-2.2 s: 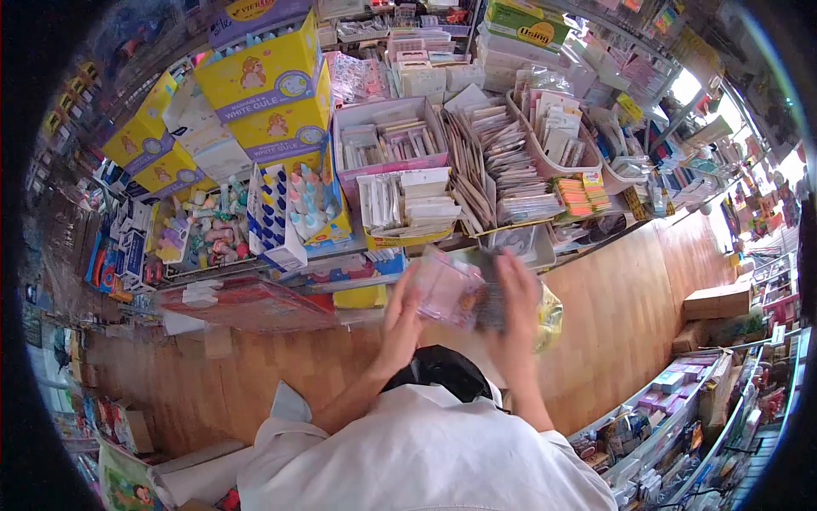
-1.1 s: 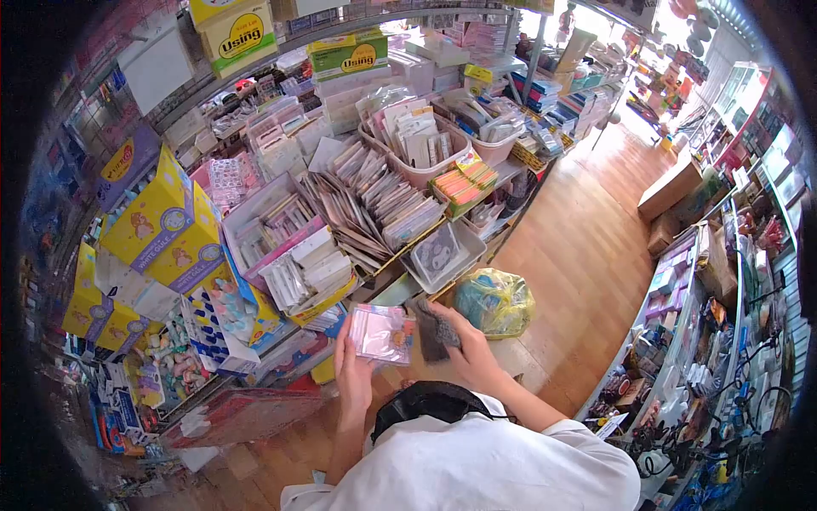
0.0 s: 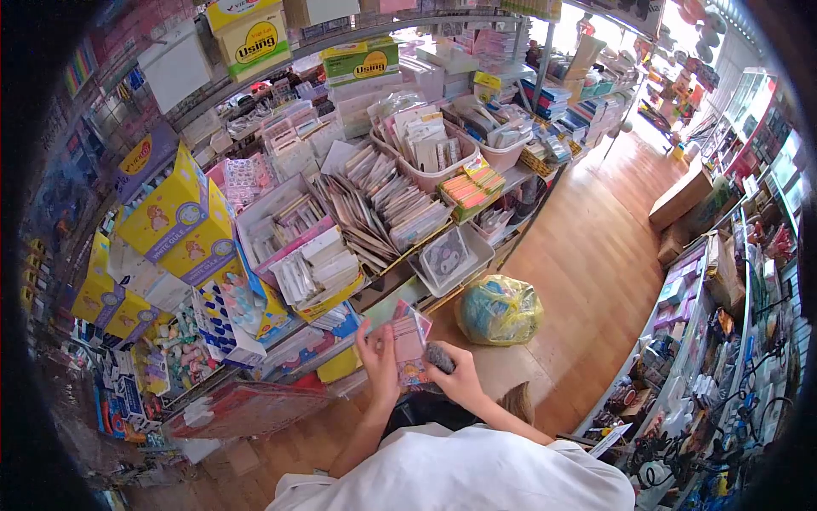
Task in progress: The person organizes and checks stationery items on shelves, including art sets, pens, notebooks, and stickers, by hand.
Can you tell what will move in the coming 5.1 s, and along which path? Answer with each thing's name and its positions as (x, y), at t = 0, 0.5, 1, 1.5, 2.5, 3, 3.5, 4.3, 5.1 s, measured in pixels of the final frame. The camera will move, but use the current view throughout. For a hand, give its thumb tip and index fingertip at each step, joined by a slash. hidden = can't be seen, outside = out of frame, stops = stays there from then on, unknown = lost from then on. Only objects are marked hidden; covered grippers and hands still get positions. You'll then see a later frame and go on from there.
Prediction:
grey cleaning cloth: (440, 358) (423, 366) (430, 379) (453, 322) (412, 338) (393, 358) (436, 299) (329, 338) (384, 299)
stack of sticky note packets: (408, 346) (400, 358) (384, 351) (385, 355) (380, 356) (370, 348) (381, 321) (316, 364) (331, 354)
left hand: (385, 332)/(373, 320) (378, 343)/(392, 331) (342, 329)/(392, 306) (353, 329)/(389, 324) (369, 336)/(395, 318) (365, 326)/(376, 325) (343, 320)/(379, 301) (296, 347)/(319, 309) (289, 343)/(325, 310)
right hand: (425, 368)/(424, 351) (404, 368)/(410, 359) (421, 352)/(414, 355) (441, 322)/(447, 292) (386, 357)/(378, 325) (383, 395)/(360, 348) (412, 298)/(418, 291) (347, 373)/(306, 337) (396, 323)/(376, 294)

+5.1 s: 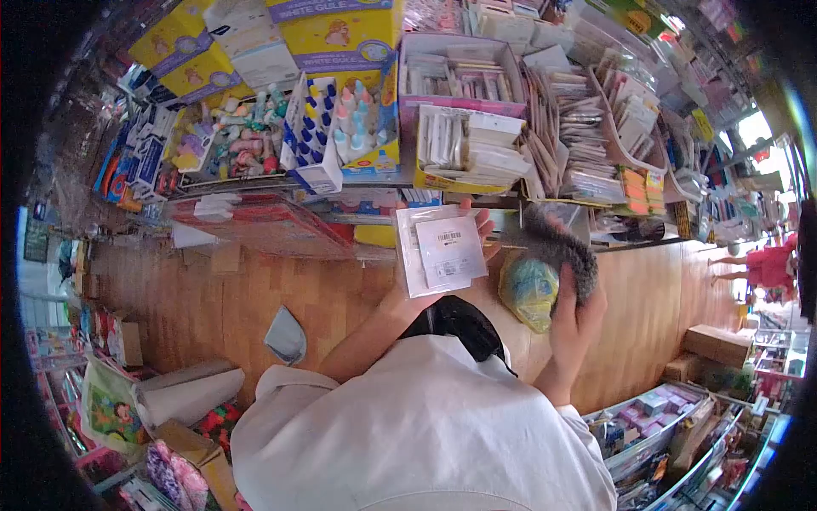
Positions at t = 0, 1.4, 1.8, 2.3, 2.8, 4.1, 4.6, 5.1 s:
grey cleaning cloth: (562, 249) (527, 286) (621, 285) (535, 296) (573, 278) (588, 314) (583, 311) (575, 316)
stack of sticky note packets: (440, 249) (488, 248) (494, 271) (478, 256) (548, 247) (492, 26) hidden hidden
left hand: (397, 204)/(470, 200) (483, 231)/(514, 234) (487, 232)/(521, 242) (459, 218)/(497, 229) (538, 222)/(549, 232) (489, 21)/(493, 7) (467, 46)/(473, 32) (486, 66)/(489, 58)
right hand: (554, 281)/(558, 237) (501, 314)/(514, 272) (620, 290)/(622, 272) (543, 316)/(534, 290) (561, 286)/(572, 258) (593, 299)/(587, 297) (589, 295)/(583, 292) (577, 298)/(574, 294)

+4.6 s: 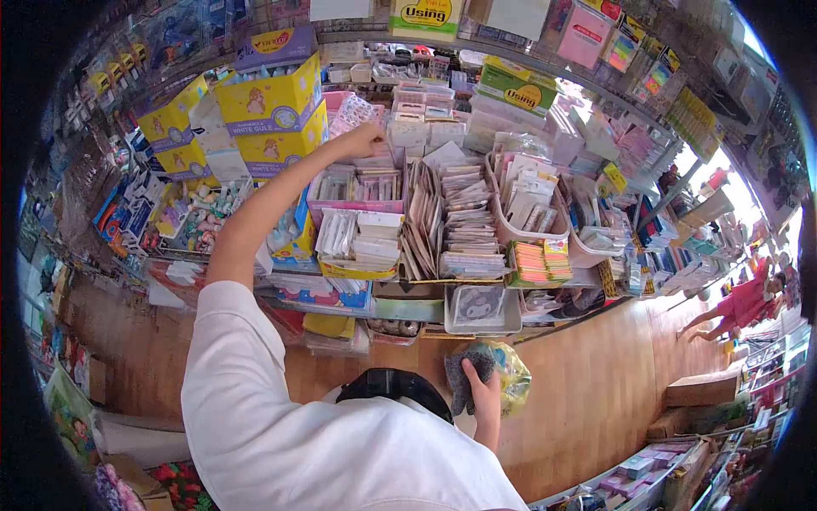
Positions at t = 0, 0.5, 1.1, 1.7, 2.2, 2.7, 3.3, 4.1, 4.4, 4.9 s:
grey cleaning cloth: (467, 377) (462, 383) (474, 389) (443, 285) (458, 321) (407, 307) (329, 277) (365, 230) (380, 244) (381, 252)
pink sticky note packet with white label: hidden hidden (384, 129) (420, 272) (446, 286) (394, 273) (313, 246) hidden hidden hidden
left hand: (373, 155)/(378, 142) (377, 172)/(381, 164) (372, 123)/(373, 117) (400, 254)/(431, 246) (412, 272)/(452, 269) (353, 258)/(398, 246) (278, 231)/(318, 223) (324, 236)/(362, 219) (347, 255)/(374, 238) (372, 274)/(393, 257)
right hand: (469, 361)/(468, 360) (459, 364)/(462, 363) (486, 373)/(483, 370) (419, 316)/(423, 263) (432, 351)/(440, 296) (389, 346)/(389, 287) (342, 302)/(329, 254) (344, 260)/(346, 207) (359, 275)/(361, 221) (379, 277)/(378, 227)

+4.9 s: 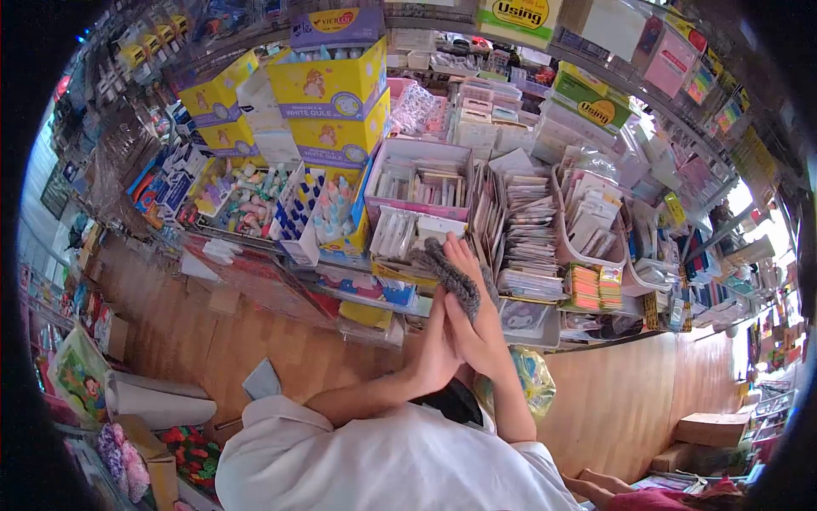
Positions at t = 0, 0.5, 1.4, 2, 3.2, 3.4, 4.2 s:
grey cleaning cloth: (452, 275) (518, 374) (512, 386) (504, 393) (448, 308) (462, 310) (495, 378)
pale pink cartoon memo packet: hidden hidden hidden hidden (447, 277) (442, 320) (489, 334)
left hand: (436, 294)/(458, 275) (463, 123)/(426, 95) (443, 172)/(441, 166) (436, 171)/(437, 157) (412, 286)/(431, 272) (431, 314)/(449, 300) (469, 373)/(486, 334)
right hand: (446, 301)/(452, 248) (535, 371)/(518, 349) (529, 377)/(527, 365) (519, 385)/(514, 376) (438, 338)/(437, 288) (454, 321)/(470, 268) (512, 339)/(499, 330)

